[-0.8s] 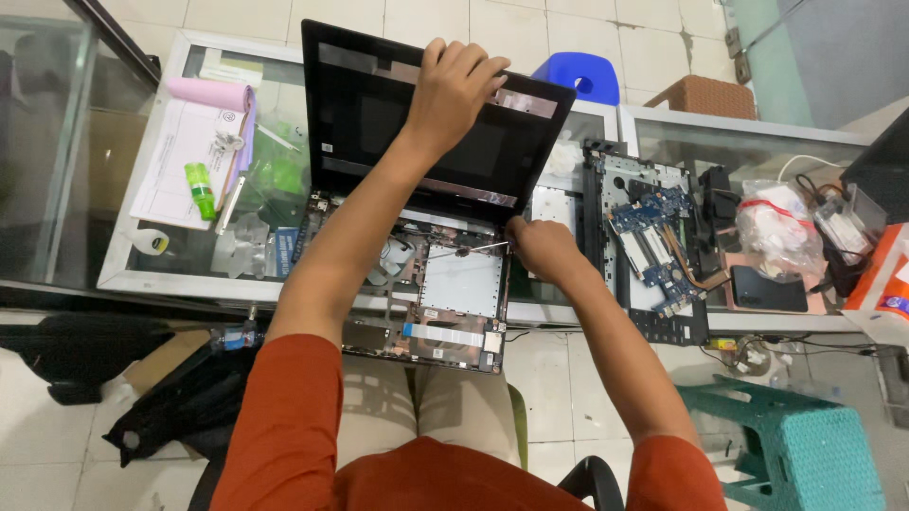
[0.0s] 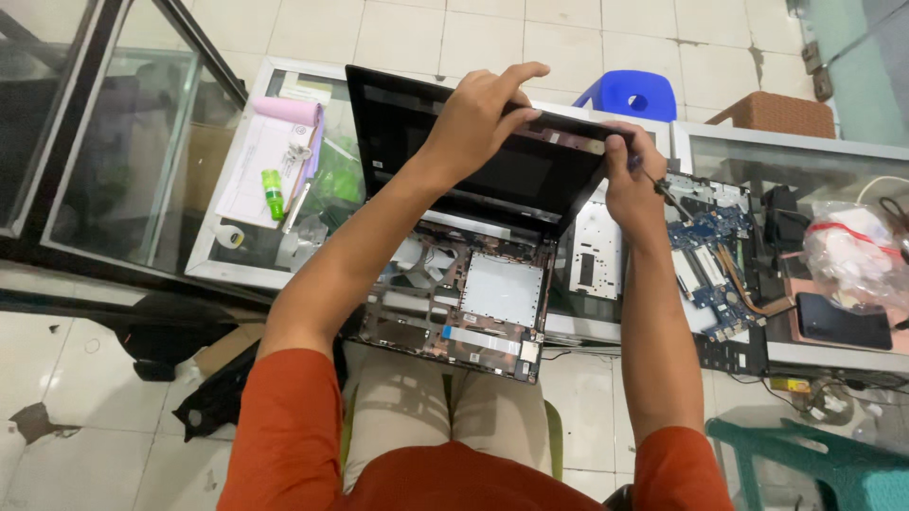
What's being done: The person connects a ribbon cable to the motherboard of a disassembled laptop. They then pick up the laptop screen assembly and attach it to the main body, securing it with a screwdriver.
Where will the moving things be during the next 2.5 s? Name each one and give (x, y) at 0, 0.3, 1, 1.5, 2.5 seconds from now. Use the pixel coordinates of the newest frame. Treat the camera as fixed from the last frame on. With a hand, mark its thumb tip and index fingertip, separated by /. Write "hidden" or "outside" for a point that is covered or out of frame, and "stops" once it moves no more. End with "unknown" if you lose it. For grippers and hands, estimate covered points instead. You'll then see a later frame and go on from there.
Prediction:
black laptop screen assembly: (476, 153) (480, 152) (526, 212) (506, 256) (499, 262)
laptop bottom chassis: (452, 295) (452, 295) (422, 284) (398, 273) (398, 273)
blue-handled screwdriver: (659, 187) (645, 223) (675, 360) (627, 405) (546, 386)
left hand: (533, 113)/(544, 74) (337, 258)/(300, 256) (368, 313)/(335, 301) (425, 357)/(429, 355) (428, 355)/(428, 355)
right hand: (613, 134)/(601, 127) (625, 144)/(608, 134) (658, 302)/(657, 297) (600, 346)/(592, 336) (559, 411)/(563, 401)

